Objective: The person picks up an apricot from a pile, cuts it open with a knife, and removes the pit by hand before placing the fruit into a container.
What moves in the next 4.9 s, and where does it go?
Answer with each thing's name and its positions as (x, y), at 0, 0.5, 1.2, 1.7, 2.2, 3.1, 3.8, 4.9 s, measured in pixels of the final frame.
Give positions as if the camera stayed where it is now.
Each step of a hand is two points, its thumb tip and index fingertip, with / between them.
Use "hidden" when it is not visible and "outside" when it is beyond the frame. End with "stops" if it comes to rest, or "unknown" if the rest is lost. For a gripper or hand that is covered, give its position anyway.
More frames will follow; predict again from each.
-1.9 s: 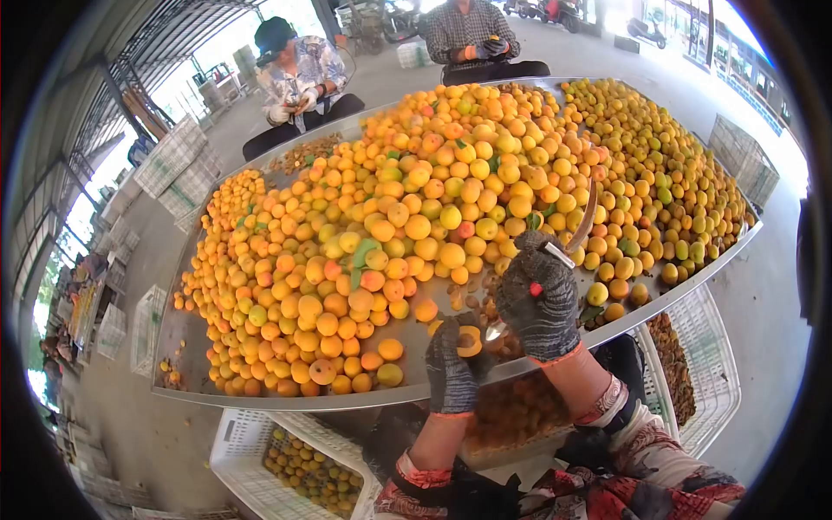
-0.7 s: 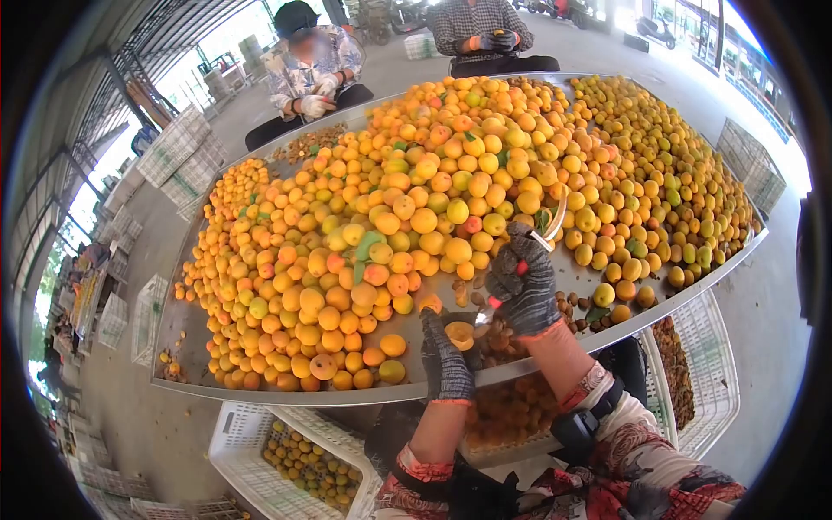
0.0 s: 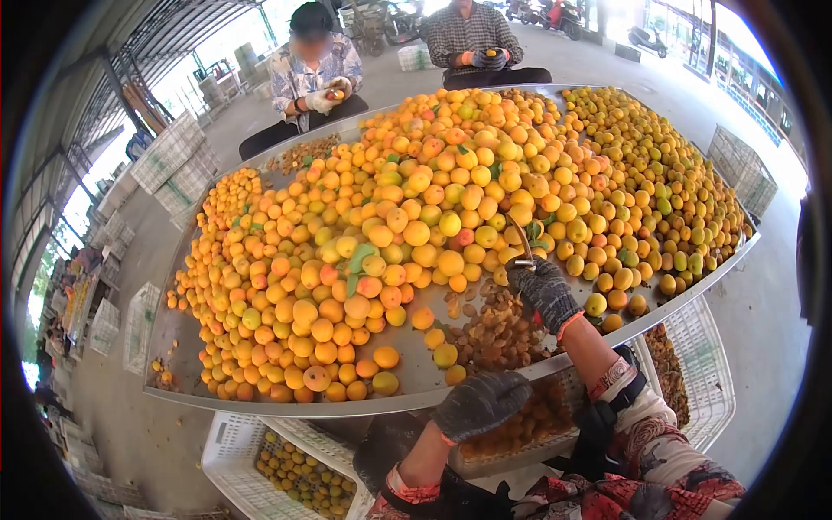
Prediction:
curved knife with red handle: (525, 264) (490, 279) (464, 280) (474, 313) (463, 343) (453, 344) (482, 339) (528, 327)
orange apricot: (434, 338) (434, 338) (431, 332) (428, 328) (432, 334) (428, 327) (459, 342) (452, 335)
left hand: (522, 394)/(523, 384) (520, 390)/(525, 368) (443, 338)/(448, 329) (422, 342)/(422, 318) (425, 350)/(422, 321) (416, 338)/(428, 326) (445, 362)/(449, 338) (436, 335)/(445, 318)
right hand: (512, 272)/(509, 269) (475, 292)/(478, 281) (451, 301)/(456, 277) (479, 347)/(473, 293) (472, 369)/(468, 343) (453, 368)/(452, 335) (481, 364)/(468, 313) (510, 352)/(507, 320)

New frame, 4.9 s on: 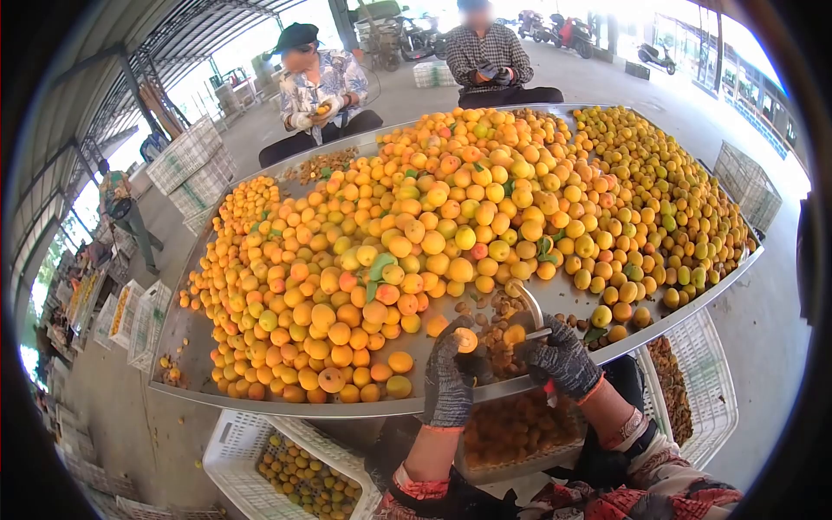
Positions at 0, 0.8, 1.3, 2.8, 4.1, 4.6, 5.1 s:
curved knife with red handle: (538, 333) (492, 332) (559, 267) (492, 324) (551, 315) (539, 329) (504, 330)
yellow-orange apricot: hidden hidden hidden hidden (456, 334) (455, 316) (476, 323)
left hand: (452, 338)/(461, 323) (460, 341)/(461, 322) (459, 339)/(469, 320) (464, 338)/(468, 327) (464, 338)/(438, 318) (457, 319)/(448, 307) (472, 330)/(468, 312)
right hand: (521, 355)/(519, 326) (480, 349)/(472, 324) (545, 258)/(535, 239) (486, 335)/(480, 319) (547, 336)/(545, 309) (538, 345)/(536, 323) (505, 355)/(506, 331)

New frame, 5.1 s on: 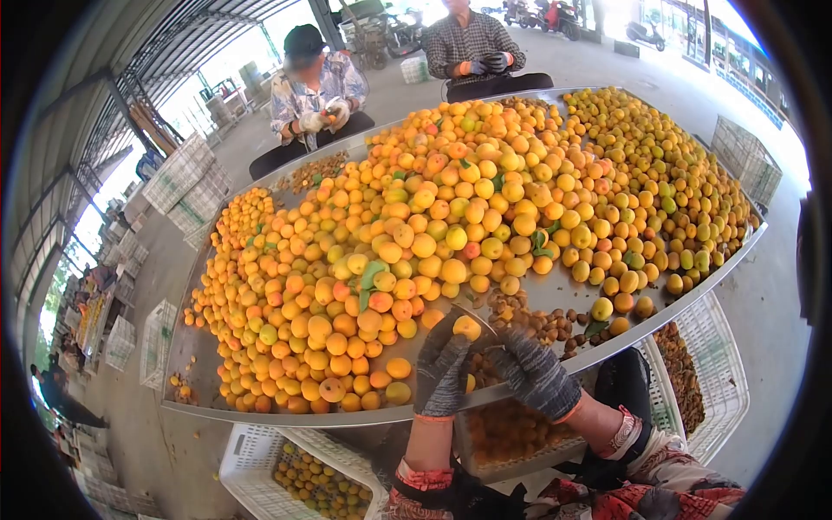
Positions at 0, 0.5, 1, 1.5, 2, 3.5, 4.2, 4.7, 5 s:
curved knife with red handle: (495, 335) (490, 341) (484, 336) (487, 341) (499, 335) (521, 322) (525, 320) (519, 329) (519, 331)
yellow-orange apricot: (467, 329) (468, 333) (471, 331) (475, 332) (487, 344) stops
left hand: (462, 337)/(458, 317) (461, 339)/(462, 325) (464, 338)/(467, 327) (469, 336)/(472, 330) (481, 361)/(476, 338) (491, 347)/(488, 333) (490, 345)/(485, 330) (497, 348)/(490, 332) (498, 345)/(491, 330)
right hand: (497, 361)/(497, 336) (494, 366)/(490, 347) (490, 361)/(486, 347) (490, 376)/(477, 348) (486, 369)/(475, 327) (503, 341)/(499, 327) (506, 338)/(505, 325) (505, 351)/(499, 328) (503, 347)/(501, 327)

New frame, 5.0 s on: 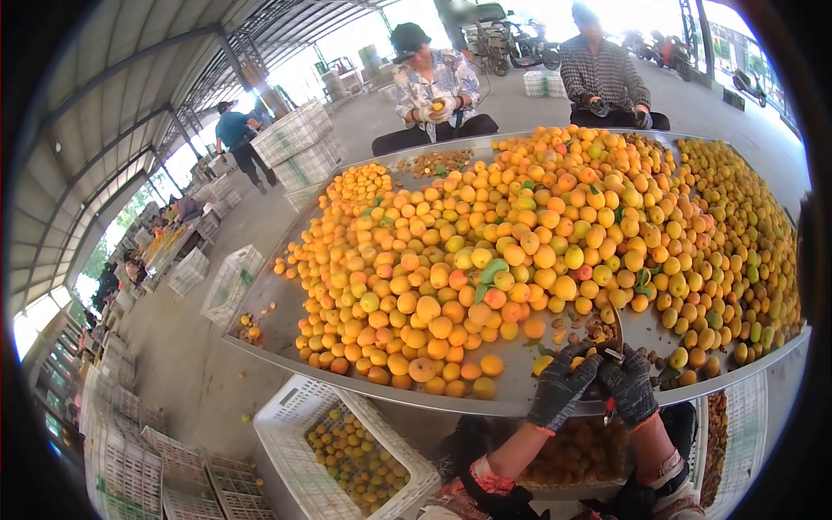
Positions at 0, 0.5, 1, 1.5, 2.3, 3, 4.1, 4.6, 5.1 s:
curved knife with red handle: (615, 355) (637, 350) (588, 339) (549, 325) (592, 334) (571, 350) stops
yellow-orange apricot: (581, 360) (602, 410) hidden hidden hidden hidden hidden hidden hidden
orange apricot: (533, 328) (533, 328) (533, 328) (536, 330) (532, 337) (550, 343) stops
left hand: (596, 363)/(592, 348) (606, 410)/(610, 383) (606, 436)/(618, 405) (558, 372)/(566, 371) (516, 345)/(543, 336) (547, 351)/(547, 336) (551, 344)/(553, 338) (556, 346)/(554, 339) (558, 349)/(559, 344)
right hand: (598, 366)/(601, 348) (629, 352)/(627, 345) (579, 350)/(580, 342) (539, 335)/(543, 317) (600, 361)/(596, 330) (573, 377)/(570, 349) (555, 391)/(566, 350) (563, 385)/(563, 358) (565, 385)/(561, 360)

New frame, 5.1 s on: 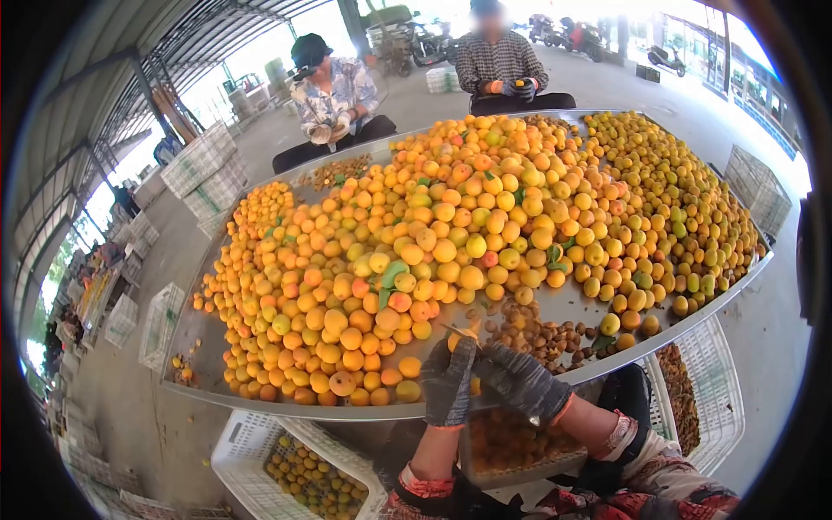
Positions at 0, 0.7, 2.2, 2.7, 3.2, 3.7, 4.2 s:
curved knife with red handle: (481, 344) (480, 339) (514, 331) (549, 354) (551, 288) (533, 275) (516, 286)
orange apricot: (462, 341) (466, 335) (452, 345) (466, 344) (484, 354) stops
left hand: (466, 342)/(469, 337) (452, 340)/(459, 335) (439, 339)/(456, 328) (448, 333)/(468, 326) (462, 332)/(483, 330) (481, 339)/(481, 339) (461, 326)/(477, 334)
right hand: (484, 376)/(474, 352) (488, 369)/(485, 346) (486, 369)/(492, 329) (549, 350)/(532, 346) (524, 286)/(526, 268) (518, 283)/(513, 270) (512, 273)/(506, 273)

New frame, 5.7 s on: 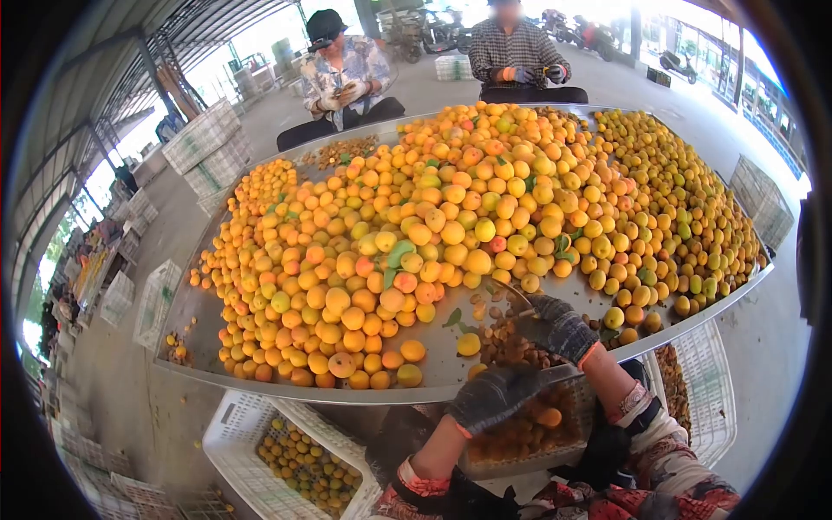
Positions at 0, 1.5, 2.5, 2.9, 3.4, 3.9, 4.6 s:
curved knife with red handle: (530, 309) (473, 302) (502, 327) (482, 333) (482, 340) (492, 328) (500, 323)
red-blushed apricot: hidden (445, 311) (444, 317) (450, 316) (451, 319) (466, 325) (469, 325)
left hand: (532, 387)/(530, 376) (432, 322)/(440, 317) (432, 327)/(456, 316) (459, 337)/(458, 313) (443, 339)/(456, 314) (468, 336)/(466, 318) (474, 331)/(470, 314)
right hand: (522, 308)/(512, 305) (456, 321)/(455, 301) (509, 351)/(502, 327) (483, 361)/(476, 340) (481, 368)/(477, 338) (503, 359)/(488, 338) (503, 360)/(493, 351)

